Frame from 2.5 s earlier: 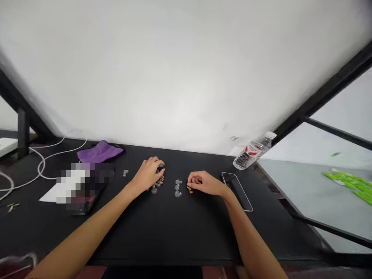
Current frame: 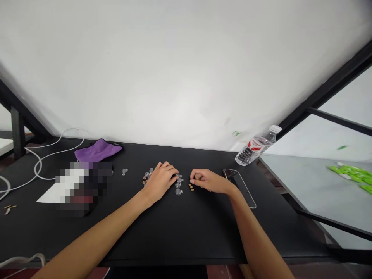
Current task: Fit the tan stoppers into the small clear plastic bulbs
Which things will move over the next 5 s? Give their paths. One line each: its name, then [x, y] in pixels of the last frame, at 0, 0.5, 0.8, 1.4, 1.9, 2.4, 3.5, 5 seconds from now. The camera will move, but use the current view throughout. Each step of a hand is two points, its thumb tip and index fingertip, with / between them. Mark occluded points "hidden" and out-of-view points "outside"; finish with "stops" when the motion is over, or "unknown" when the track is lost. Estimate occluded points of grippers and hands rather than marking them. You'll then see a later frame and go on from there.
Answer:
small clear plastic bulb: hidden hidden hidden hidden [163, 172] [174, 172] [180, 174] [179, 193]
left hand: [178, 177]/[179, 175] [176, 174]/[178, 176] [162, 165]/[165, 167] [161, 172]/[166, 176] [161, 172]/[165, 175] [171, 173]/[175, 173] [176, 179]/[180, 177] [179, 196]/[180, 194]
right hand: [190, 181]/[193, 183] [188, 180]/[191, 182] [188, 181]/[191, 183] [187, 176]/[191, 179] [187, 176]/[191, 179] [182, 171]/[185, 177] [180, 171]/[184, 180] [195, 185]/[193, 185]

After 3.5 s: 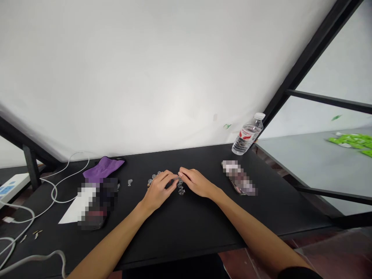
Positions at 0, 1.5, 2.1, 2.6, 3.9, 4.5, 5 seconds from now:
small clear plastic bulb: [178, 177] [181, 194] [177, 189] [176, 188] [176, 188] hidden hidden
tiny tan stopper: hidden hidden hidden hidden hidden [177, 181] [192, 178]
left hand: [176, 181]/[179, 179] [181, 196]/[182, 195] [178, 190]/[179, 186] [163, 178]/[166, 177] [171, 181]/[175, 179] [173, 183]/[175, 185] [176, 184]/[176, 182]
right hand: [179, 174]/[184, 181] [195, 184]/[194, 184] [194, 185]/[194, 184] [185, 168]/[187, 172] [182, 173]/[181, 176] [178, 178]/[180, 182] [191, 178]/[194, 179]

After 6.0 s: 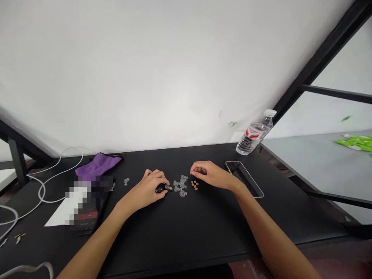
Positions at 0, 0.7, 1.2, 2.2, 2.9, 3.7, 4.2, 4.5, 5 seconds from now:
small clear plastic bulb: [168, 188] [176, 181] [180, 174] [176, 179] [176, 179] hidden hidden hidden hidden
small clear plastic bulb: hidden hidden hidden hidden [164, 172] [178, 182] [176, 192] stops
tiny tan stopper: [171, 189] [179, 181] [183, 173] [193, 178] hidden hidden hidden hidden hidden
tiny tan stopper: hidden hidden hidden hidden hidden [180, 181] [192, 172] [192, 176] [190, 179]
left hand: [167, 189]/[169, 188] [175, 182]/[179, 182] [177, 175]/[179, 177] [163, 171]/[169, 170] [165, 173]/[168, 170] [176, 185]/[180, 179] [174, 193]/[178, 191] [174, 195]/[181, 192] [164, 192]/[164, 188]
right hand: [192, 172]/[193, 176] [181, 177]/[182, 183] [185, 171]/[189, 179] [193, 173]/[195, 180] [192, 172]/[195, 177] [180, 180]/[185, 186] [192, 173]/[199, 177] [195, 177]/[197, 180] [192, 174]/[192, 177]

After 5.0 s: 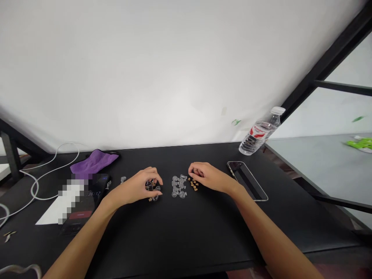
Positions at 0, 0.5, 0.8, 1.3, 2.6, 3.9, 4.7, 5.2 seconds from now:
small clear plastic bulb: hidden [160, 187] [165, 181] [174, 183] [168, 186] hidden hidden hidden
small clear plastic bulb: hidden hidden hidden hidden [156, 197] [168, 179] [165, 191] [165, 191]
left hand: [162, 193]/[162, 188] [162, 189]/[163, 189] [166, 183]/[168, 182] [175, 186]/[176, 181] [160, 203]/[157, 196] [167, 181]/[166, 178] [160, 185]/[161, 181] [158, 182]/[163, 181]
right hand: [191, 174]/[192, 177] [192, 178]/[193, 179] [185, 178]/[186, 182] [176, 179]/[179, 187] [191, 171]/[194, 178] [190, 179]/[195, 183] [195, 177]/[200, 181] [190, 179]/[194, 183]

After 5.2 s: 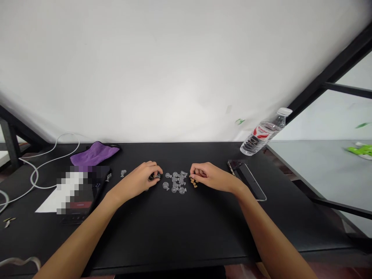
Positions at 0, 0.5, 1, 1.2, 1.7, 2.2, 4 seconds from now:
small clear plastic bulb: [158, 176] [170, 175] [175, 175] [176, 176] [165, 173] [167, 177] [169, 179]
tiny tan stopper: hidden [172, 177] [178, 176] [178, 176] [191, 176] hidden hidden
left hand: [159, 177]/[163, 176] [169, 175]/[171, 173] [175, 180]/[177, 172] [175, 179]/[176, 176] [163, 175]/[165, 174] [166, 175]/[167, 177] unknown
right hand: [191, 175]/[194, 180] [180, 178]/[181, 182] [177, 178]/[180, 183] [179, 177]/[181, 182] [192, 174]/[194, 176] [194, 172]/[195, 175] [186, 166]/[188, 173]

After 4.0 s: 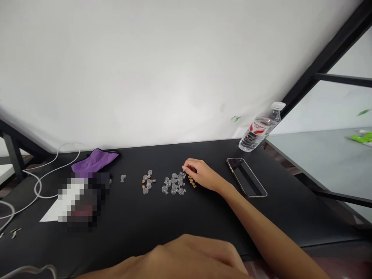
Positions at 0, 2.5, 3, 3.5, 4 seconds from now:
small clear plastic bulb: hidden hidden [152, 171] [174, 171] [169, 169]
tiny tan stopper: hidden hidden hidden [176, 170] [184, 165]

